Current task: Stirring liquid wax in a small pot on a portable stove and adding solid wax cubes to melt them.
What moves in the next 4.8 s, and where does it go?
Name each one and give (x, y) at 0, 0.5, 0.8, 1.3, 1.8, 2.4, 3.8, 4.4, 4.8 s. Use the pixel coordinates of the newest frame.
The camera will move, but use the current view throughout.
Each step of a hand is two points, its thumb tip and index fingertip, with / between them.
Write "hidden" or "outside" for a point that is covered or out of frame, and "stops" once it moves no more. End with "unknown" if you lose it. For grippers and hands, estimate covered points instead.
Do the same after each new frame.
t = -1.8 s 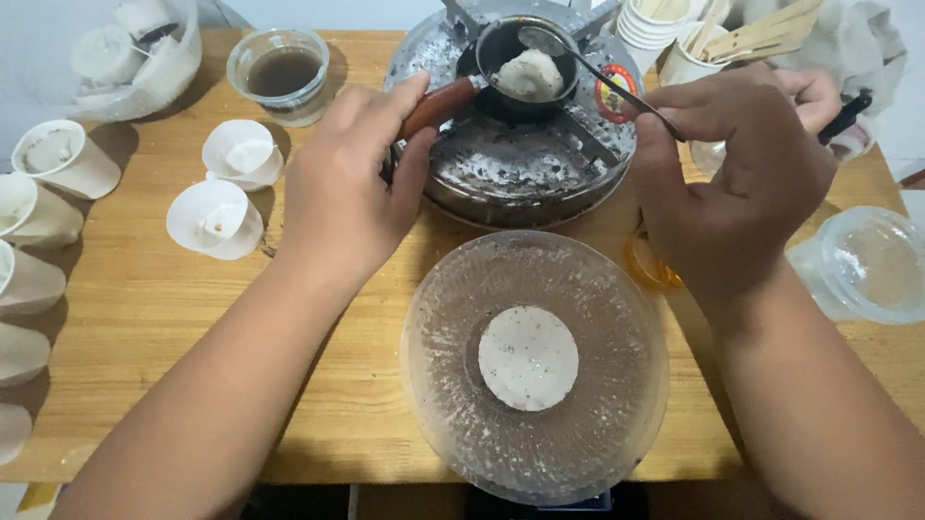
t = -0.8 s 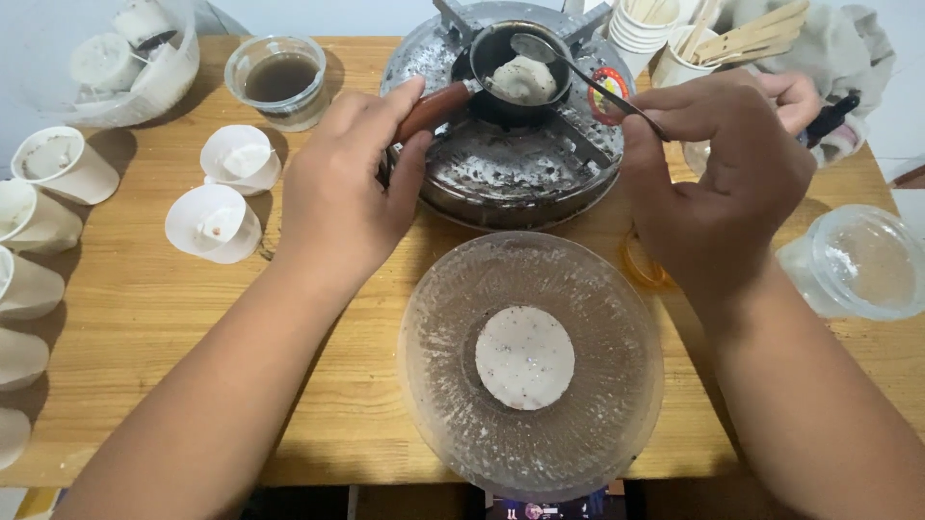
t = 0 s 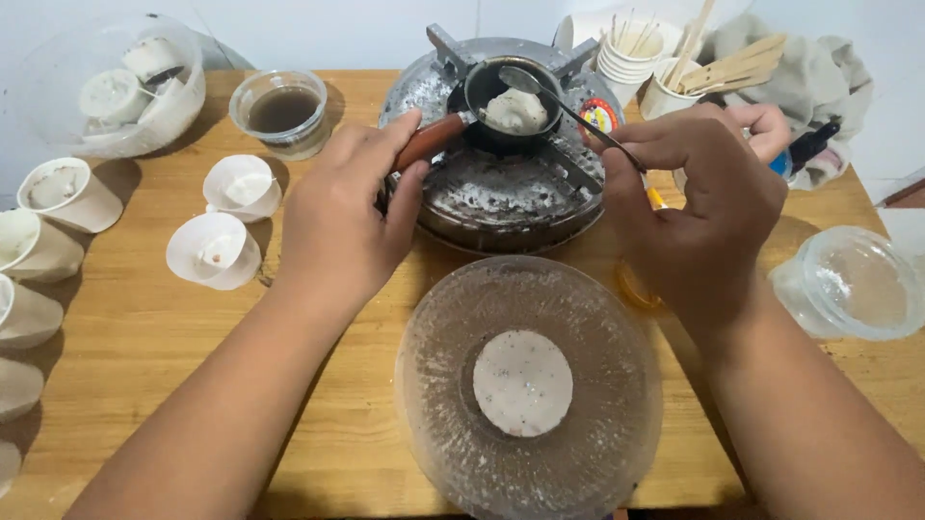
metal spoon: (574, 114) (577, 126) (609, 124) (593, 122) (593, 118) (580, 125) (575, 124) (588, 117) (591, 108)
right hand: (622, 145)/(630, 170) (615, 145)/(636, 173) (641, 137)/(653, 160) (646, 138)/(661, 157) (640, 136)/(670, 158) (627, 144)/(643, 166) (616, 140)/(634, 171) (638, 137)/(654, 162) (646, 133)/(664, 155)

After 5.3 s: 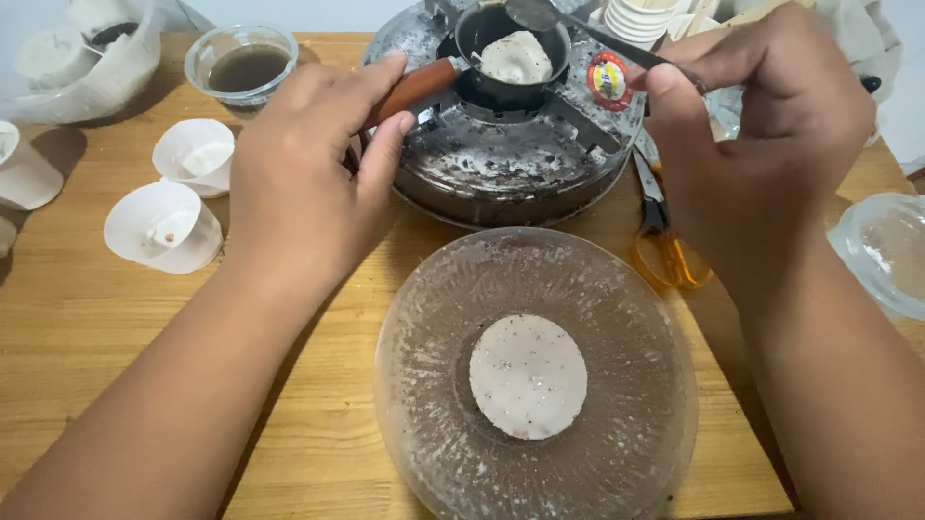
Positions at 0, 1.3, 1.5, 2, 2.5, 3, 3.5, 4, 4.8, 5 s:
metal spoon: (604, 39) (608, 34) (597, 56) (596, 55) (587, 50) (590, 48) (590, 47) (599, 39) (597, 42) (593, 44)
right hand: (670, 63)/(680, 90) (674, 62)/(697, 95) (653, 77)/(674, 101) (653, 73)/(673, 102) (647, 74)/(667, 104) (653, 72)/(675, 97) (648, 72)/(673, 100) (663, 66)/(682, 90) (664, 64)/(685, 90) (656, 70)/(681, 93)

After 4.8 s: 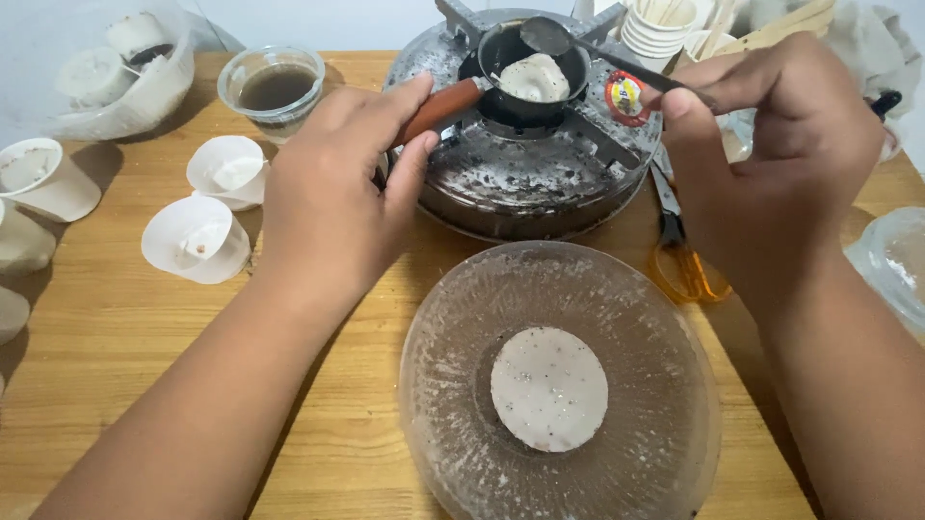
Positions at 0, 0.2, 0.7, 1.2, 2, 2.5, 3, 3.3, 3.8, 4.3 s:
right hand: (684, 85)/(704, 110) (676, 90)/(700, 113) (678, 86)/(696, 111) (674, 90)/(696, 127) (680, 91)/(701, 115) (680, 86)/(699, 114) (669, 91)/(688, 122) (661, 93)/(683, 130) (681, 86)/(712, 111) (671, 89)/(687, 122)

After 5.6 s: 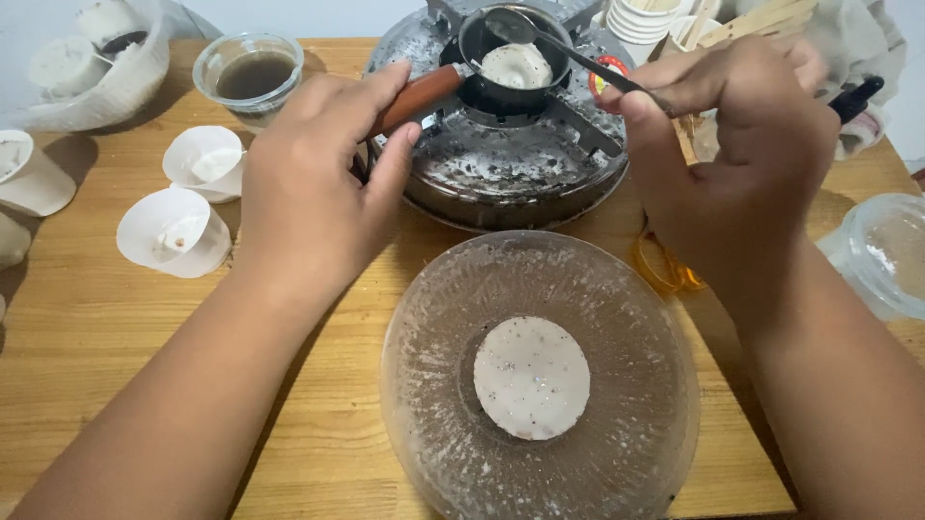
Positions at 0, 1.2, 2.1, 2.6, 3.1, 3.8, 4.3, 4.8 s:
small black pot with wooden handle: (500, 66) (501, 66) (498, 45) (499, 47) (495, 41) stops
metal spoon: (580, 58) (588, 54) outside outside outside outside outside outside
white wax lump with wick: (516, 66) (516, 66) (516, 66) (516, 66) (504, 48) (506, 40) (514, 26) (514, 18)
right hand: (630, 82)/(659, 117) (648, 73)/(671, 101) outside/(670, 14) outside outside outside outside outside/(605, 4)

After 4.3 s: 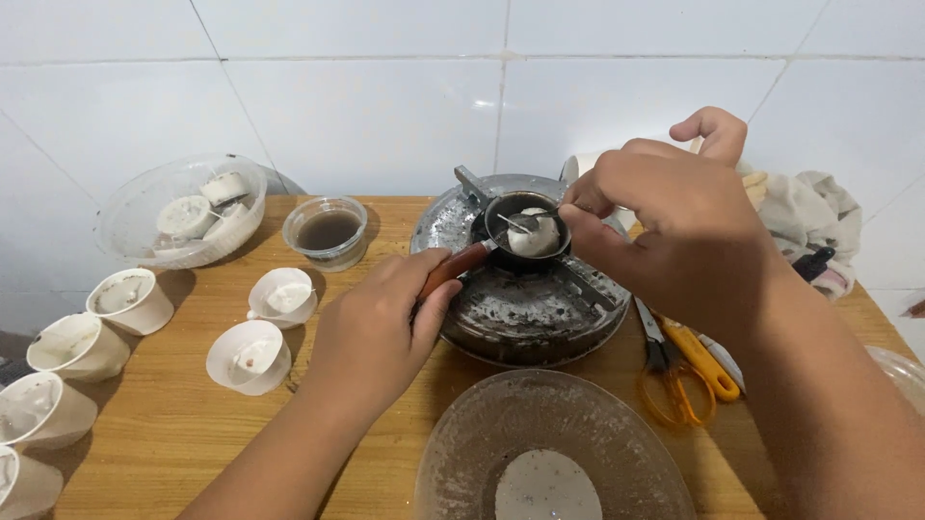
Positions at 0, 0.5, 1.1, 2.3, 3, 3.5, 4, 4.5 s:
metal spoon: (549, 215) (540, 216) (565, 179) (605, 182) (563, 224) (562, 226) (579, 202) (584, 187)
left hand: (446, 291)/(445, 257) (446, 290)/(445, 256) (446, 290)/(444, 256) (446, 292)/(446, 259) (446, 291)/(447, 260) (439, 286)/(442, 255) (424, 276)/(436, 245) (428, 273)/(438, 243)
right hand: (564, 210)/(597, 232) (564, 214)/(592, 235) (604, 175)/(630, 211) (659, 153)/(675, 169) (605, 210)/(617, 211) (587, 215)/(612, 230) (617, 193)/(643, 212) (623, 180)/(646, 199)

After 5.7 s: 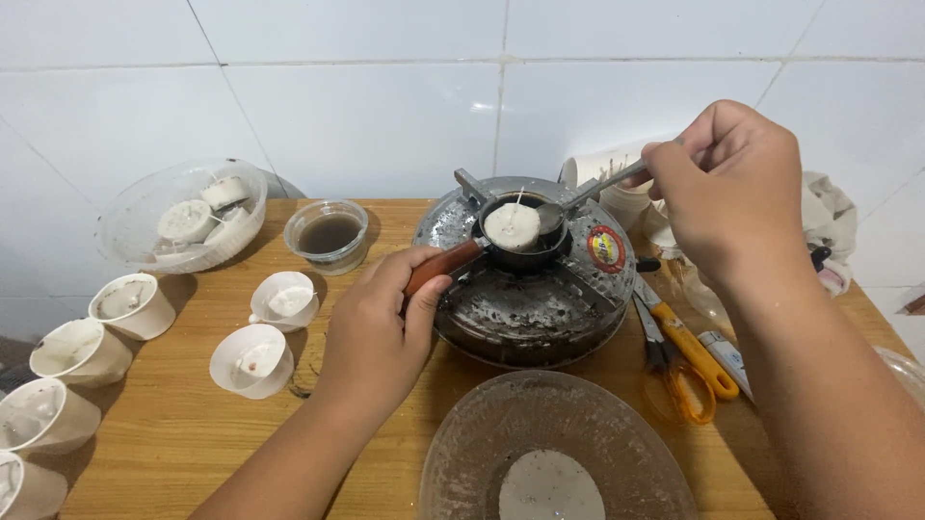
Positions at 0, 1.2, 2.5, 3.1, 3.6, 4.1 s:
metal spoon: (594, 189) (581, 185) (519, 248) (576, 190) (566, 206) (580, 207)
white wax lump with wick: (512, 225) (514, 240) (522, 230) (529, 238) stops
right hand: (657, 155)/(677, 175) (623, 162)/(648, 185) (543, 228)/(564, 258) (615, 178)/(639, 202) (602, 188)/(634, 209) (618, 185)/(655, 203)

